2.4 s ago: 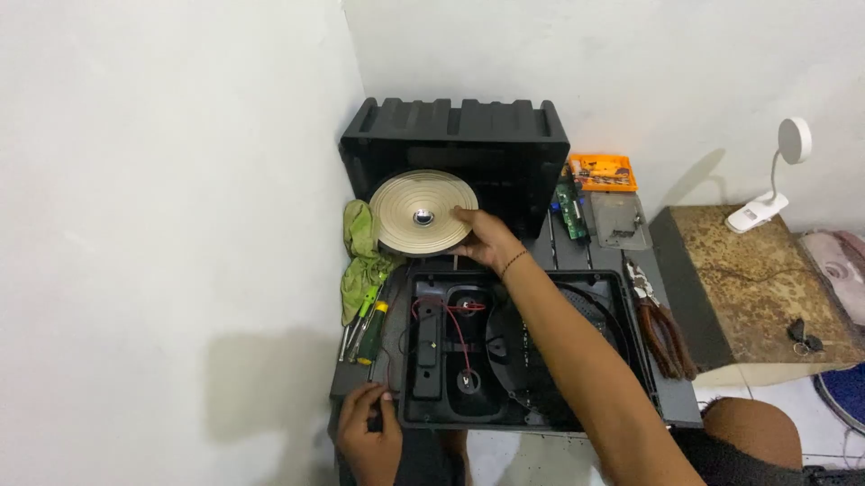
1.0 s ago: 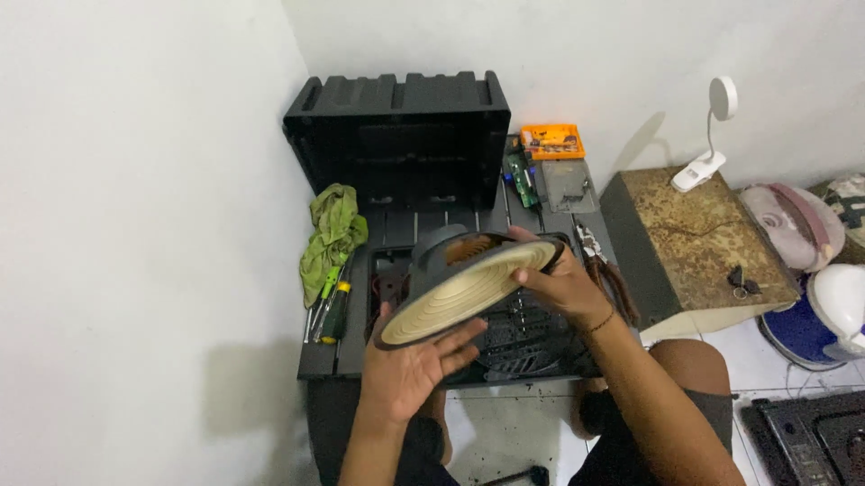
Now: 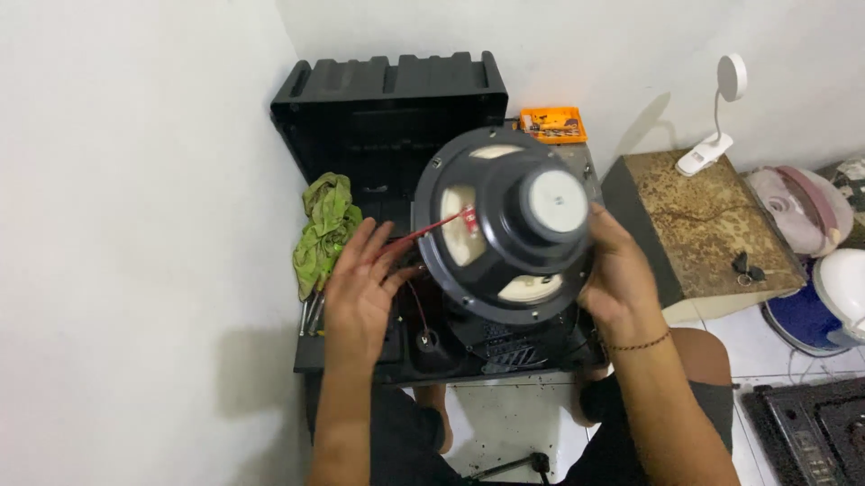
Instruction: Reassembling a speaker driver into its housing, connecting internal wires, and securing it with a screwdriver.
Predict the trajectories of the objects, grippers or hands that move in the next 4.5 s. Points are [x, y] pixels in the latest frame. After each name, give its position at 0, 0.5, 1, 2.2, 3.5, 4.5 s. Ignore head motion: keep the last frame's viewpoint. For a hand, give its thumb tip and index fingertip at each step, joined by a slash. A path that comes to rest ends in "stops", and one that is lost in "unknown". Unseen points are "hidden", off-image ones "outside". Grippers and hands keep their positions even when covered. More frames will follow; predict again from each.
round speaker driver with red wire: [507, 224] [512, 280] [496, 288] [504, 287] [497, 277] [505, 250]
shallow black speaker housing panel: [487, 321] [487, 321] [471, 296] [475, 295] [467, 290] [461, 284]
left hand: [366, 270]/[368, 220] [451, 296]/[449, 287] [440, 297]/[438, 312] [385, 313]/[368, 299] [393, 277]/[385, 252] [365, 268]/[364, 269]
right hand: [582, 208]/[573, 202] [562, 253]/[570, 233] [509, 314]/[533, 240] [504, 297]/[521, 243] [503, 294]/[522, 236] [529, 248]/[548, 207]

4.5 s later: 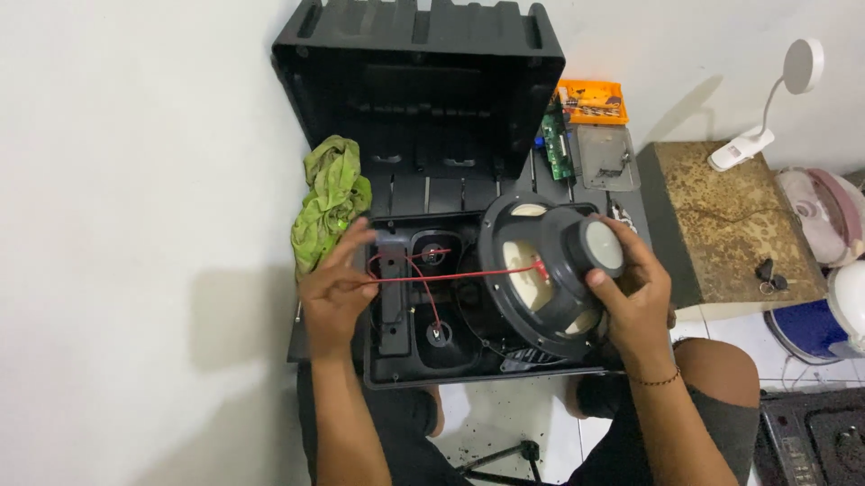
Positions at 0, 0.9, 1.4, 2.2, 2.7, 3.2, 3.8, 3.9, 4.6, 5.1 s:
round speaker driver with red wire: [551, 273] [541, 273] [530, 290] stops
left hand: [383, 282]/[380, 279] [342, 255]/[339, 274] [345, 256]/[340, 271] [398, 274]/[381, 258] [406, 276]/[386, 255] [398, 265]/[366, 216] [381, 259]/[365, 229] stops
right hand: [582, 274]/[600, 222] [553, 283]/[595, 222] [525, 303]/[560, 243] [523, 305]/[557, 246] [521, 302]/[558, 246] [527, 309]/[562, 248] [586, 294]/[611, 222] [551, 320]/[570, 232] [536, 307]/[558, 255] [538, 306]/[559, 253]

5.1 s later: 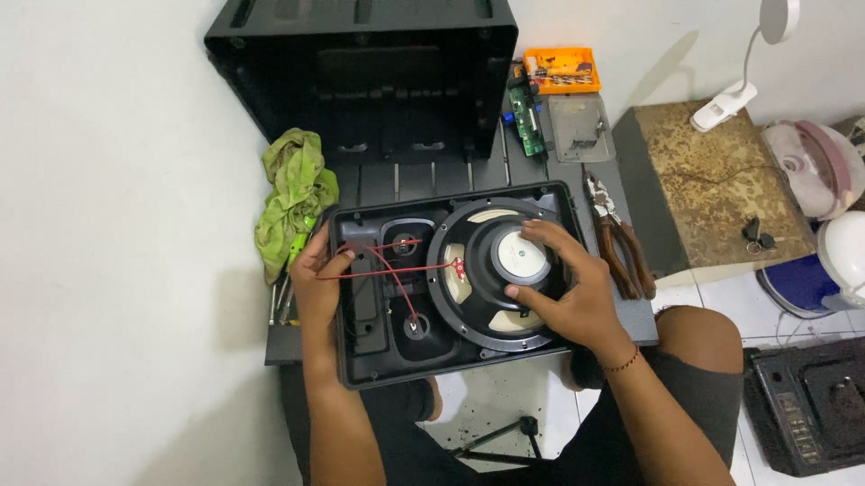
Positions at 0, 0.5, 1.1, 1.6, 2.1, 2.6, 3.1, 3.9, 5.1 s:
shallow black speaker housing panel: [457, 281] [458, 286] [475, 278] stops
left hand: [353, 254]/[335, 221] [354, 272]/[328, 229] [517, 342]/[484, 226] [520, 319]/[521, 247] [481, 323]/[470, 252] [480, 326]/[469, 254] [456, 315]/[445, 246] [446, 296]/[443, 245] [551, 344]/[538, 262]
right hand: [507, 286]/[524, 231] [503, 292]/[521, 235] [511, 306]/[525, 234] [646, 167]/[645, 154] [619, 133]/[610, 131] [610, 139]/[606, 141] [612, 138]/[610, 138] [563, 259]/[560, 249] [592, 321]/[578, 309]

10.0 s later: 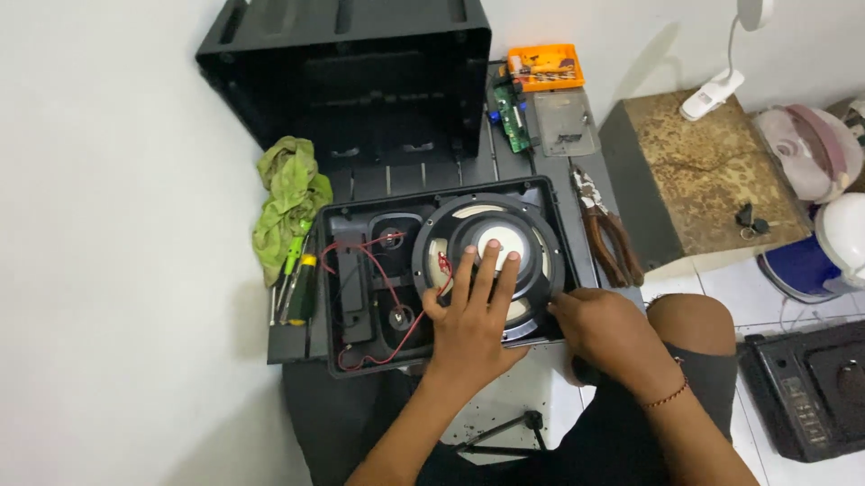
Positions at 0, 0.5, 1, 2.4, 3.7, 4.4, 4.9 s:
dark green and yellow screwdriver: [301, 288] [301, 288] [301, 289] [503, 411] [631, 246] [585, 274] [590, 277]
left hand: [528, 322]/[516, 255] [527, 329]/[516, 257] [315, 305]/[296, 283] [539, 454]/[513, 381] [507, 345]/[507, 336] stops
right hand: [561, 316]/[555, 309] [555, 309]/[554, 309] [556, 317]/[559, 306] [538, 406]/[506, 374] [613, 259]/[622, 226] [573, 296]/[605, 248] [600, 294]/[598, 247]

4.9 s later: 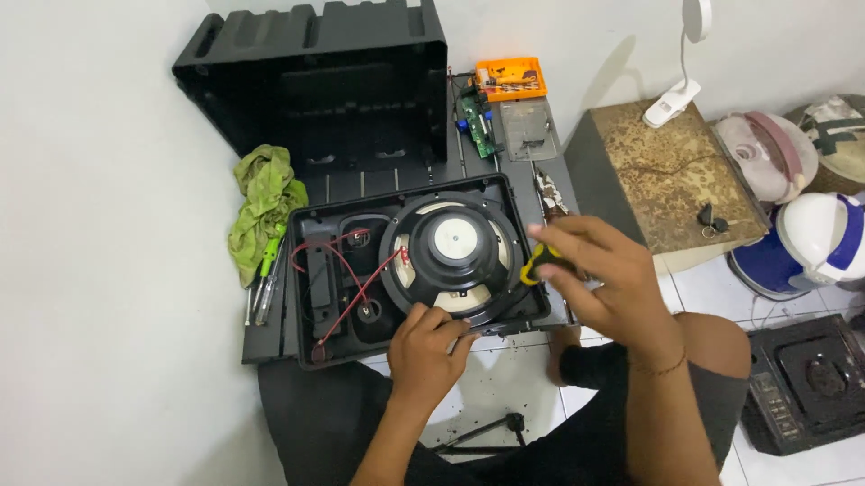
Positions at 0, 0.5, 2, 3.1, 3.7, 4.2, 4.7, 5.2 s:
dark green and yellow screwdriver: [542, 263] [538, 252] [532, 258] [530, 257] [534, 257] [533, 249] [528, 250] [529, 257]
left hand: [473, 334]/[467, 325] [469, 333]/[466, 323] [470, 334]/[465, 324] [489, 253]/[457, 206] stops
right hand: [539, 271]/[533, 227] [545, 252]/[532, 214] [527, 269]/[526, 234] [539, 254]/[515, 216] [556, 251]/[523, 220] [546, 245]/[523, 221] [517, 249]/[516, 218] [509, 252]/[518, 224]

